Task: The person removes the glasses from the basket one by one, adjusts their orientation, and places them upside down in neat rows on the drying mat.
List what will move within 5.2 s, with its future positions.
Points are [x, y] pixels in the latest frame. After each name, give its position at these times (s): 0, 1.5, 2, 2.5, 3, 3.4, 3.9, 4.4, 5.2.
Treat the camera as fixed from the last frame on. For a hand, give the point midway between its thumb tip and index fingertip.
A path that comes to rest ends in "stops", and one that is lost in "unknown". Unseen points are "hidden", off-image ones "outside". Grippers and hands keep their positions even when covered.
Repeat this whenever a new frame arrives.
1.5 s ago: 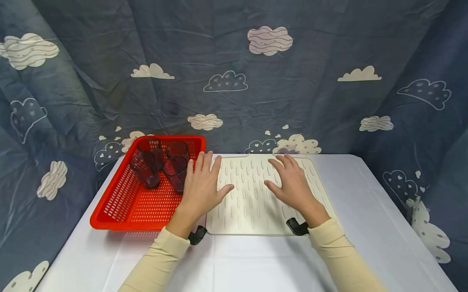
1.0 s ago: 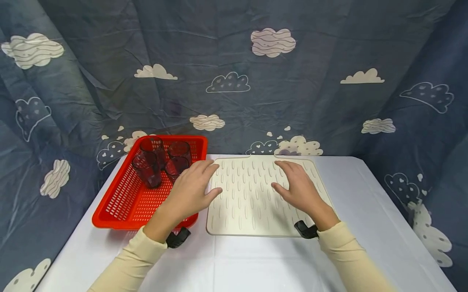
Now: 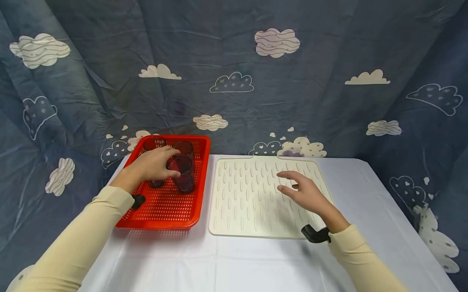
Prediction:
smoky blue drinking glass: [183, 174] [186, 175] [186, 175] [174, 173] [172, 158] [178, 150] [195, 151] [226, 162] [267, 181]
left hand: [188, 164] [192, 174] [193, 176] [183, 168] [176, 152] [179, 143] [196, 144] [225, 155] [257, 179]
right hand: [284, 180] [289, 187] stops

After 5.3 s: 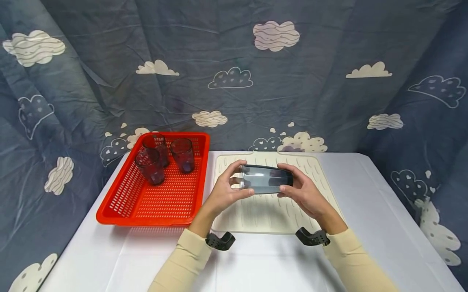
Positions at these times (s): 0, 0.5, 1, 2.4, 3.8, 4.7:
smoky blue drinking glass: [265, 179] [265, 178] [267, 176] [256, 153] [237, 155] [230, 158]
left hand: [256, 176] [255, 175] [253, 176] [205, 171] [199, 179] [200, 178]
right hand: [283, 176] [283, 175] [286, 170] [267, 142] [243, 141] [233, 147]

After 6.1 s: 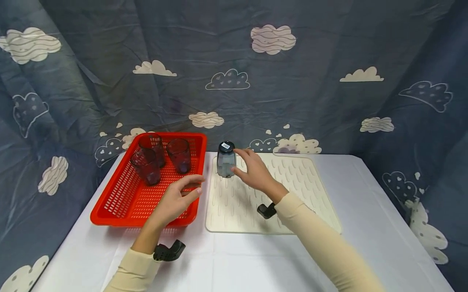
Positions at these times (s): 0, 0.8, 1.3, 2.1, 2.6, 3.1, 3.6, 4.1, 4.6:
smoky blue drinking glass: [146, 167] [146, 167] [146, 167] [146, 167] [146, 167] [153, 169] [154, 170] [156, 172] [150, 163]
left hand: [212, 183] [216, 184] [217, 183] [173, 157] [159, 153] [157, 159] [159, 161] [161, 165] [153, 155]
right hand: [240, 159] [289, 182] [283, 184] [282, 182] [284, 185] [285, 189] [287, 192] [284, 191] [282, 194]

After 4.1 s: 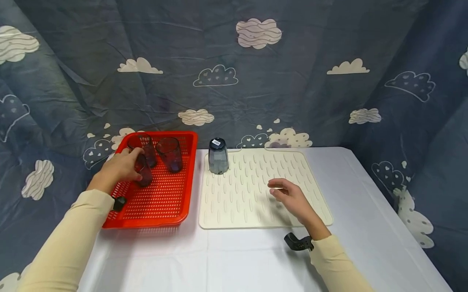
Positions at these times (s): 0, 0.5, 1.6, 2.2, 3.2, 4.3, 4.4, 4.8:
smoky blue drinking glass: [142, 170] [134, 160] [162, 139] [191, 146] [230, 166] [243, 174] stops
left hand: [151, 165] [142, 155] [165, 134] [187, 142] [227, 161] [237, 169] stops
right hand: [275, 186] [274, 188] [281, 183] [281, 181] [280, 177] [264, 169] stops

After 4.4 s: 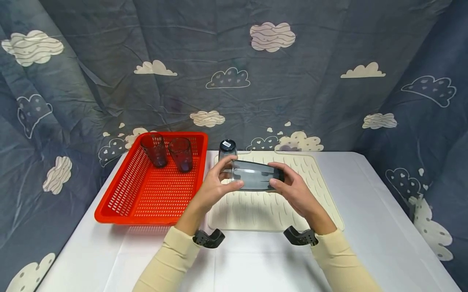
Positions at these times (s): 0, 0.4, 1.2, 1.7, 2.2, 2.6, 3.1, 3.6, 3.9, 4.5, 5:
smoky blue drinking glass: [256, 176] [255, 178] [258, 169] [259, 159] [259, 155] [260, 153] [260, 156] stops
left hand: [247, 171] [245, 172] [231, 174] [226, 175] [219, 179] [200, 178] [202, 179] [204, 180] [204, 180] [205, 179] [207, 173]
right hand: [274, 173] [273, 173] [277, 163] [272, 150] [268, 145] [269, 143] [267, 144] [266, 146] [266, 146] [266, 148] [270, 148]

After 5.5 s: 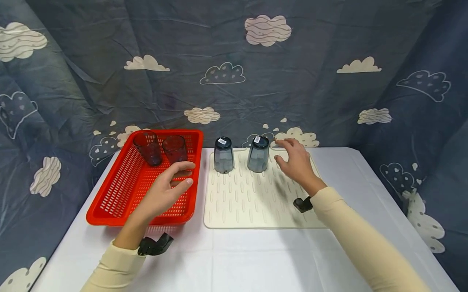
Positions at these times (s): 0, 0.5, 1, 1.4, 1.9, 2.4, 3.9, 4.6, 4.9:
smoky blue drinking glass: [148, 149] [148, 149] [148, 149] [148, 149] [148, 149] [148, 149] [155, 153] [140, 139] [150, 134]
left hand: [202, 173] [206, 178] [204, 178] [183, 164] [164, 144] [154, 135] [160, 149] [140, 131] [144, 126]
right hand: [282, 149] [290, 175] [294, 180] [292, 181] [286, 178] [277, 179] [274, 182] stops

